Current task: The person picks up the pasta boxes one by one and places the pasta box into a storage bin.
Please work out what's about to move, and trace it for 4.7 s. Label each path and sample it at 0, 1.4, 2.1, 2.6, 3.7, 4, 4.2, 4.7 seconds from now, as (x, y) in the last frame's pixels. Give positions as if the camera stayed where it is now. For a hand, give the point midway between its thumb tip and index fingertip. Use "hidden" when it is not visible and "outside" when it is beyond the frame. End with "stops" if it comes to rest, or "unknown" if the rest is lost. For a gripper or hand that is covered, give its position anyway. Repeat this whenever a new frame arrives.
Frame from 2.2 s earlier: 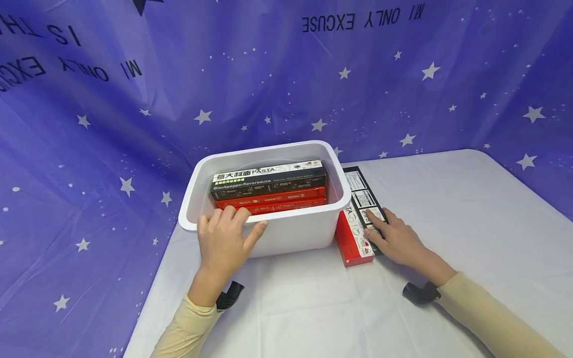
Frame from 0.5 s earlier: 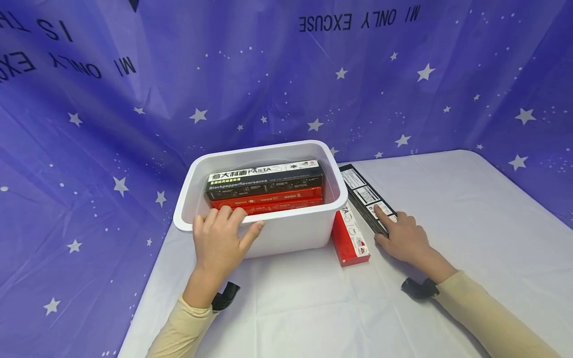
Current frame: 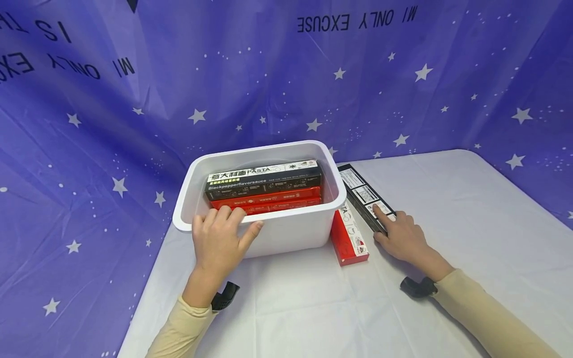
black pasta box with white labels: (367, 200) (375, 162) (340, 128) (289, 154) (257, 188) (259, 194) (261, 197) (265, 200)
right hand: (376, 220) (392, 178) (363, 144) (317, 162) (287, 190) (288, 196) (288, 200) (290, 204)

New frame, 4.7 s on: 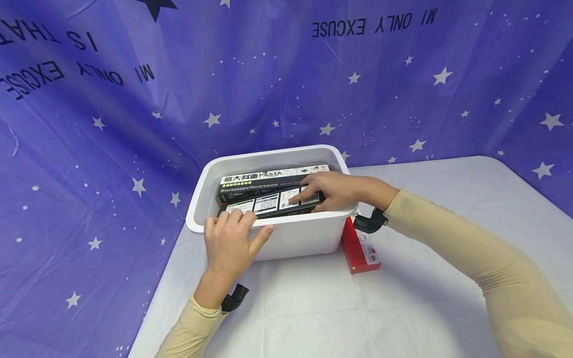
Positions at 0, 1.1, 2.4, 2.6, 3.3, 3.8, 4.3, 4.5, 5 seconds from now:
red pasta box: (358, 243) (358, 243) (358, 243) (358, 243) (356, 237) (364, 227) (368, 220) stops
right hand: (301, 208) (300, 209) (362, 184) (358, 203) (346, 231) (362, 227) (370, 221) stops

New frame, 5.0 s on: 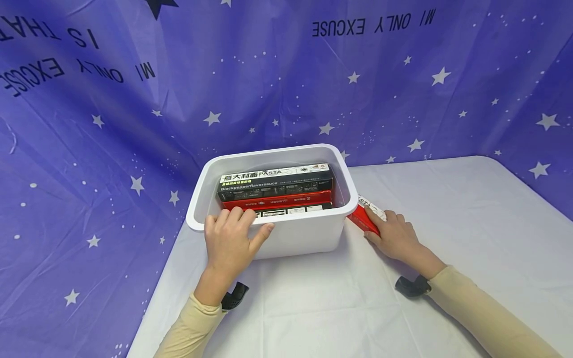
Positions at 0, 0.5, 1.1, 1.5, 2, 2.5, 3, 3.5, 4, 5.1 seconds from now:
red pasta box: (367, 219) (369, 216) (376, 185) (373, 148) (366, 141) (327, 145) (291, 163) (274, 188) (276, 200) (276, 205)
right hand: (366, 221) (368, 220) (384, 195) (389, 160) (378, 146) (345, 149) (312, 167) (292, 189) (283, 204) (282, 211)

